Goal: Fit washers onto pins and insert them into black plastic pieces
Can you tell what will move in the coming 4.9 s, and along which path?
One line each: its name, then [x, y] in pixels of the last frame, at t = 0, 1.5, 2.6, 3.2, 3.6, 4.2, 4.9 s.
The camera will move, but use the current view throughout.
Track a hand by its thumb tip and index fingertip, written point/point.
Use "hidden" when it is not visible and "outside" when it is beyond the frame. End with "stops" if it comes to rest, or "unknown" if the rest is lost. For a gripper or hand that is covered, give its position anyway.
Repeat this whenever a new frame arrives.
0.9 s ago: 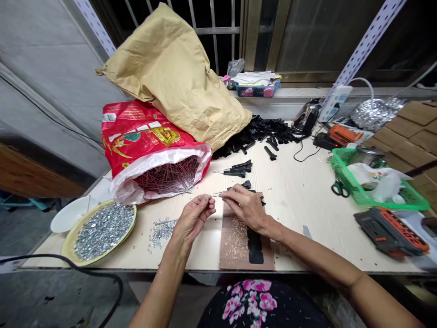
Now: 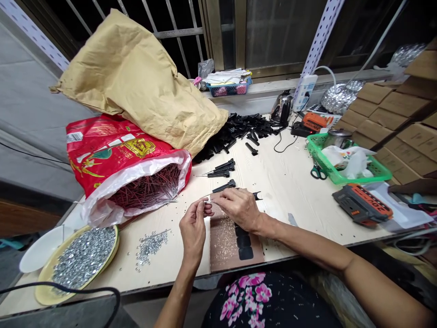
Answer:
black plastic piece with metal pin: [255, 196] [274, 208] [284, 186] [287, 196] stops
left hand: [204, 202]/[207, 201] [224, 201]/[225, 198] [220, 205]/[223, 201] [220, 204]/[225, 203] [220, 205]/[224, 202] [219, 205]/[224, 202] [204, 219]/[208, 213]
right hand: [219, 200]/[215, 201] [232, 200]/[232, 204] [252, 205]/[255, 210] [253, 223]/[255, 226] [253, 218]/[255, 224] [246, 202]/[247, 206] [222, 192]/[223, 192]

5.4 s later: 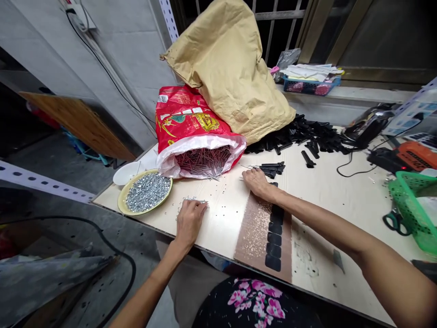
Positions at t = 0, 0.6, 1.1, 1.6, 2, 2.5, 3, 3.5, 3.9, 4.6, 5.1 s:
black plastic piece with metal pin: [258, 183] [265, 205] [278, 206] [298, 219] [301, 220] [299, 223] [302, 224] [310, 226] [321, 220] [329, 229] [333, 221]
left hand: [206, 208]/[208, 206] [223, 194]/[223, 196] [248, 193]/[245, 192] [254, 198]/[252, 194] [257, 199]/[255, 196] [260, 200]/[256, 195] [263, 202]/[260, 197] [266, 201]/[262, 197] [266, 200]/[265, 197] [265, 201]/[260, 195] [265, 201]/[261, 195]
right hand: [249, 177]/[246, 177] [249, 201]/[241, 196] [260, 200]/[252, 193] [264, 203]/[262, 201] [265, 204]/[265, 205] [267, 204]/[265, 203] [271, 204]/[268, 206] [274, 207]/[268, 204] [289, 206]/[283, 203] [293, 226]/[289, 228] [295, 219]/[290, 222]

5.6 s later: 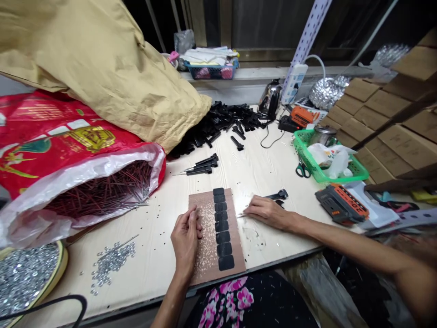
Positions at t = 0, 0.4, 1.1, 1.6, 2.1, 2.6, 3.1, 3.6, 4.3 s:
black plastic piece with metal pin: [199, 171] [199, 171] [207, 170] [198, 178] [215, 217] [228, 212] [236, 209] [235, 209] [239, 212]
left hand: [195, 214]/[196, 207] [192, 227]/[195, 218] [84, 314]/[95, 303] [93, 299]/[101, 296] [146, 232]/[146, 228] [164, 220]/[163, 212] [176, 217]/[175, 211] [179, 216]/[178, 211] [189, 215]/[188, 211]
right hand: [249, 216]/[245, 215] [199, 183]/[200, 182] [188, 178]/[190, 178] [190, 186]/[184, 184] [170, 228]/[158, 225] [188, 219]/[177, 215] [193, 215]/[194, 214] [193, 216]/[195, 213] [200, 214]/[200, 213]

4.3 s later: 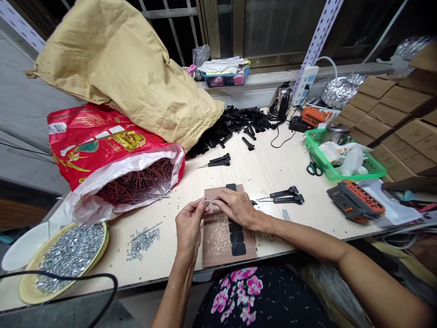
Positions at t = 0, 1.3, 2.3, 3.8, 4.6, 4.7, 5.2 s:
black plastic piece with metal pin: [251, 202] hidden [295, 206] stops
black plastic piece with metal pin: [219, 163] [219, 163] [219, 163] [228, 178] [228, 181] [229, 181] [235, 184]
thin loose metal pin: [147, 231] [147, 231] [147, 231] [147, 231] [177, 212] [177, 211] [155, 202]
left hand: [207, 203]/[206, 200] [214, 205]/[206, 197] [210, 206]/[203, 199] [167, 228]/[149, 221] [176, 209]/[176, 214] [176, 208]/[176, 214] [153, 197]/[156, 198]

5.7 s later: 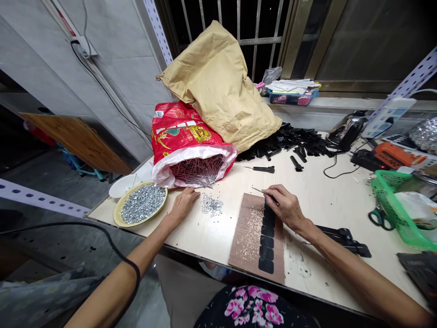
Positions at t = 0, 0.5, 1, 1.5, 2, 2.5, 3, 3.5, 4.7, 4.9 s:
black plastic piece with metal pin: [273, 198] [264, 202] [273, 206] [280, 207] [300, 213] [308, 212] [308, 212] [309, 212] [289, 212] [290, 213]
left hand: [197, 196]/[199, 198] [198, 196]/[199, 198] [239, 196]/[236, 195] [248, 197]/[243, 195] [249, 198]/[245, 194] [254, 203]/[250, 201] [258, 205]/[253, 203] [260, 202]/[254, 201] stops
right hand: [268, 195]/[262, 193] [259, 200]/[253, 197] [256, 203]/[251, 199] [261, 203]/[257, 199] [264, 202]/[259, 199] [268, 205]/[265, 206] [268, 205]/[265, 208] [267, 204]/[265, 206] [264, 206]/[263, 203] [265, 204]/[265, 208]

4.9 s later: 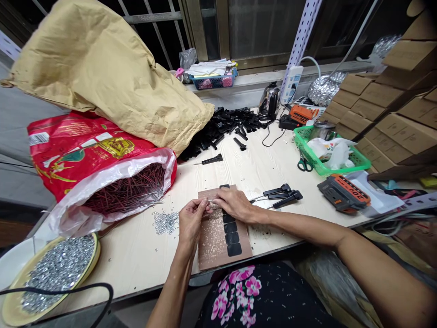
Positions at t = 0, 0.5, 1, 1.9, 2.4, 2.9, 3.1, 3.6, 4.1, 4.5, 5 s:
black plastic piece with metal pin: [236, 200] [248, 200] [245, 201] [254, 195] [253, 203] [245, 209] [232, 215] [239, 210] [243, 206] stops
left hand: [209, 201]/[207, 201] [212, 201]/[210, 200] [210, 200]/[211, 200] [191, 213]/[191, 215] [136, 260]/[139, 257] [156, 255]/[159, 255] [164, 240]/[167, 239] [186, 216]/[186, 214] [191, 213]/[189, 212] [196, 211]/[195, 209] [199, 208]/[198, 206]
right hand: [215, 200]/[218, 203] [219, 200]/[222, 200] [218, 199]/[221, 201] [218, 201]/[220, 202] [219, 209]/[219, 208] [212, 217]/[212, 216] [196, 226]/[193, 223] [201, 216]/[197, 213] [204, 211]/[202, 209] [207, 210]/[208, 210] [207, 208]/[207, 207]

